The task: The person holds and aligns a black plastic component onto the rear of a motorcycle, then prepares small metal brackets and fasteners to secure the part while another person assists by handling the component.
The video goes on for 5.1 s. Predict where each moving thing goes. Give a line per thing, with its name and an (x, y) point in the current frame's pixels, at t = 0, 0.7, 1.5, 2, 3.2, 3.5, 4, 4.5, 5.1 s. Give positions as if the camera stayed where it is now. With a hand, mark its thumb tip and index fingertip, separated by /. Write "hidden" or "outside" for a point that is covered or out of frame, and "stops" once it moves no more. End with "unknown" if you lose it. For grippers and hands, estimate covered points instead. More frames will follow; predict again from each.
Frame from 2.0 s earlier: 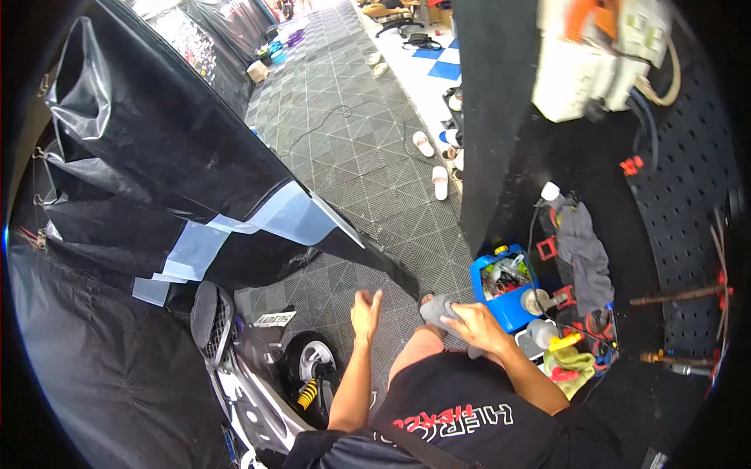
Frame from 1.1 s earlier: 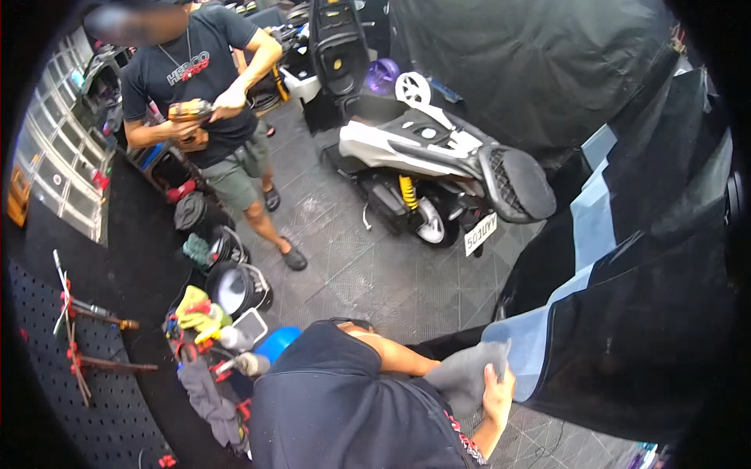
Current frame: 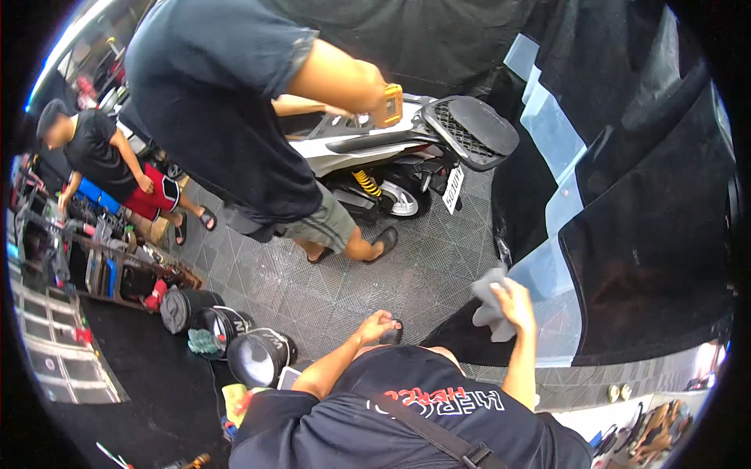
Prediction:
gray cloth: (490, 305) (420, 301) (397, 293) (403, 280) (399, 273) (402, 277) (403, 261) (398, 270) (401, 272)
left hand: (394, 322)/(393, 317) (394, 291)/(402, 297) (382, 289)/(381, 299) (392, 272)/(370, 290) (389, 265)/(370, 282) (384, 274)/(369, 282) (391, 254)/(380, 268) (385, 265)/(375, 278) (390, 263)/(375, 275)
right hand: (494, 286)/(499, 284) (439, 263)/(438, 265) (520, 152)/(508, 156) (506, 147)/(500, 149) (502, 150)/(499, 152) stops

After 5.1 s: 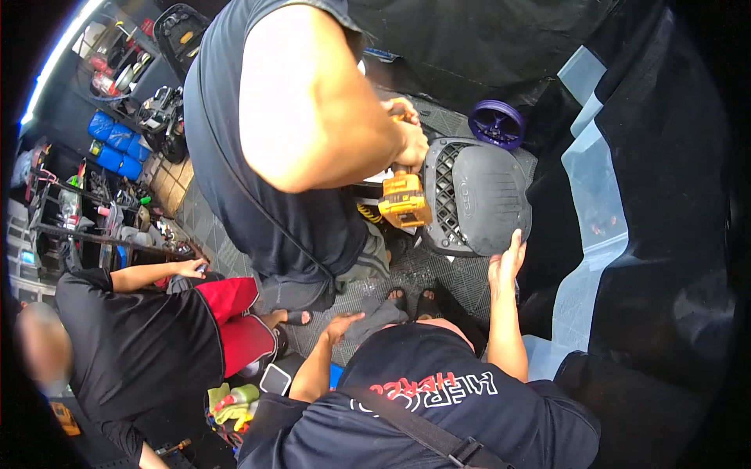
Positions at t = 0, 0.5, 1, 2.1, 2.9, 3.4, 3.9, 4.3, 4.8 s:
left hand: (365, 315)/(353, 314) (363, 316)/(350, 317) (363, 317)/(353, 319) (365, 313)/(364, 314) stops

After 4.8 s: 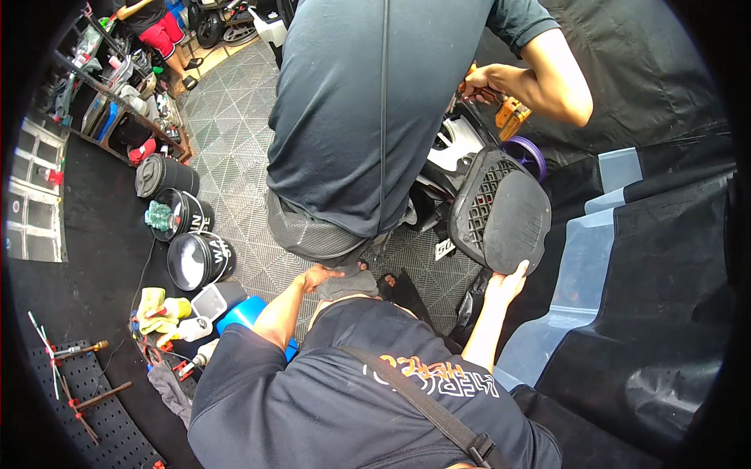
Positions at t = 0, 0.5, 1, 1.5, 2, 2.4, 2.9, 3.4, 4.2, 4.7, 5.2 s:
gray cloth: (349, 284) (347, 284) (342, 280) (336, 276) (336, 275) (336, 277) (330, 275) (339, 275) (367, 259) (388, 264) (350, 240)
black plastic lattice base plate: (500, 211) (499, 212) (497, 213) (493, 213) (493, 213) (491, 210) (491, 209) (487, 209) (483, 205) (484, 210) (489, 232)
left hand: (343, 275)/(337, 277) (341, 275)/(336, 277) (333, 273)/(322, 269) (327, 268)/(319, 267) (330, 265)/(311, 259) (328, 267)/(311, 262) (323, 270)/(311, 266) (335, 264)/(326, 258) (366, 245)/(373, 234) (396, 260)/(395, 250) (350, 277)/(353, 278)
right hand: (529, 262)/(526, 255) (527, 262)/(525, 256) (520, 260)/(521, 256) (514, 260)/(515, 254) (514, 258)/(508, 246) (511, 256)/(505, 244) (508, 253)/(502, 243) (503, 254)/(498, 244) (503, 256)/(500, 243) (506, 262)/(502, 250) (510, 279)/(504, 266)

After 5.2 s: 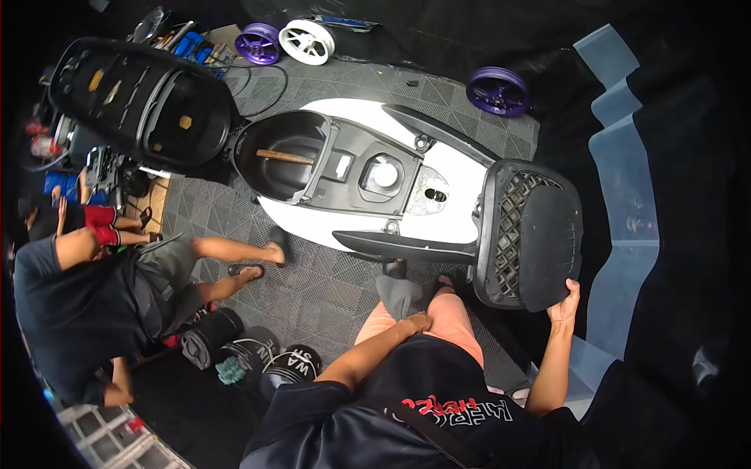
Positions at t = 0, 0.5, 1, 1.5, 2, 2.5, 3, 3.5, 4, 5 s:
gray cloth: (399, 297) (382, 285) stops
black plastic lattice base plate: (527, 236) (527, 247) (526, 253) (543, 255) (550, 260) (550, 261) (539, 261) (514, 249) (509, 243) (522, 231)
left hand: (421, 331)/(424, 328) (377, 301)/(387, 305) (301, 164)/(303, 167) (294, 155)/(287, 153) (319, 163)/(313, 164) (318, 162)/(314, 163) (323, 146)/(319, 139) (412, 134)/(427, 116) (409, 134)/(422, 116) (482, 244)/(472, 207)
right hand: (569, 281)/(557, 263) (570, 291)/(559, 275) (570, 297)/(560, 281) (580, 297)/(569, 284) (582, 301)/(572, 288) (581, 301)/(571, 288) (566, 304)/(559, 293) (554, 299)/(553, 285) (550, 294)/(549, 281) (582, 292)/(572, 275)

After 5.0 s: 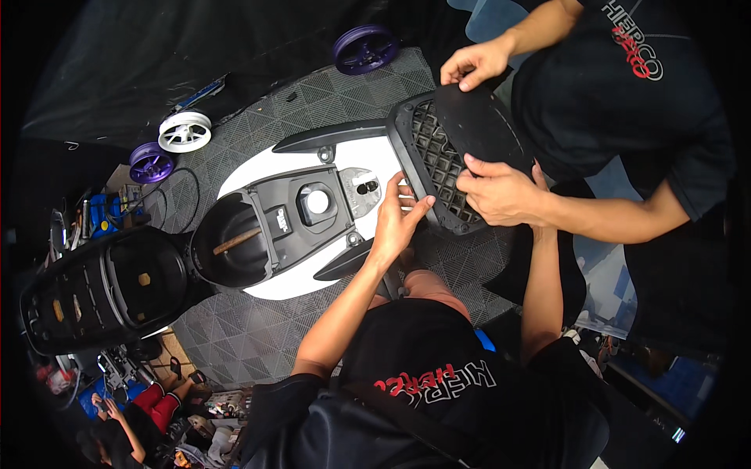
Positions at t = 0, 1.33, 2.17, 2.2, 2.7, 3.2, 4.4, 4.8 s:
dark gray ribbed plastic cover: (481, 135) (481, 135) (294, 215) (295, 216) (292, 222) (278, 223) (268, 221) (254, 229)
left hand: (432, 199)/(403, 174) (408, 194)/(387, 174) (300, 231)/(261, 226) (300, 232)/(261, 226) (284, 231)/(248, 228) (289, 228)/(249, 225) (245, 248)/(239, 246) (217, 241)/(210, 232)
right hand: (550, 169)/(532, 158) (518, 158)/(513, 153) (518, 157)/(521, 153) stops

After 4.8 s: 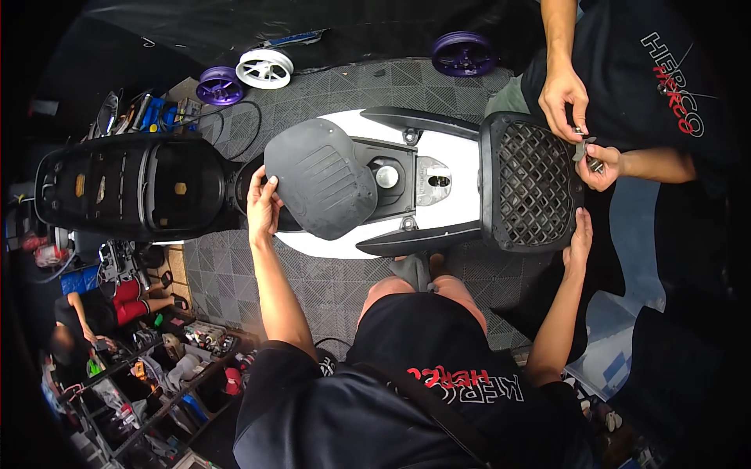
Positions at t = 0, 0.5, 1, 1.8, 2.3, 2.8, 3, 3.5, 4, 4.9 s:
dark gray ribbed plastic cover: (320, 178) (313, 175) (293, 176) (281, 194) (285, 180) (304, 174) stops
left hand: (274, 177)/(270, 166) (263, 177)/(260, 166) (252, 191)/(249, 183) (263, 211)/(257, 213) (272, 205)/(276, 204) (383, 178)/(378, 162) (482, 197)/(458, 162) (482, 199)/(464, 169) stops
right hand: (580, 209)/(578, 207) (577, 209)/(573, 206) (577, 209)/(573, 206) (585, 211)/(583, 208) (580, 211)/(576, 208) (578, 206)/(576, 200) (578, 198)/(575, 189) (574, 198)/(575, 184) stops

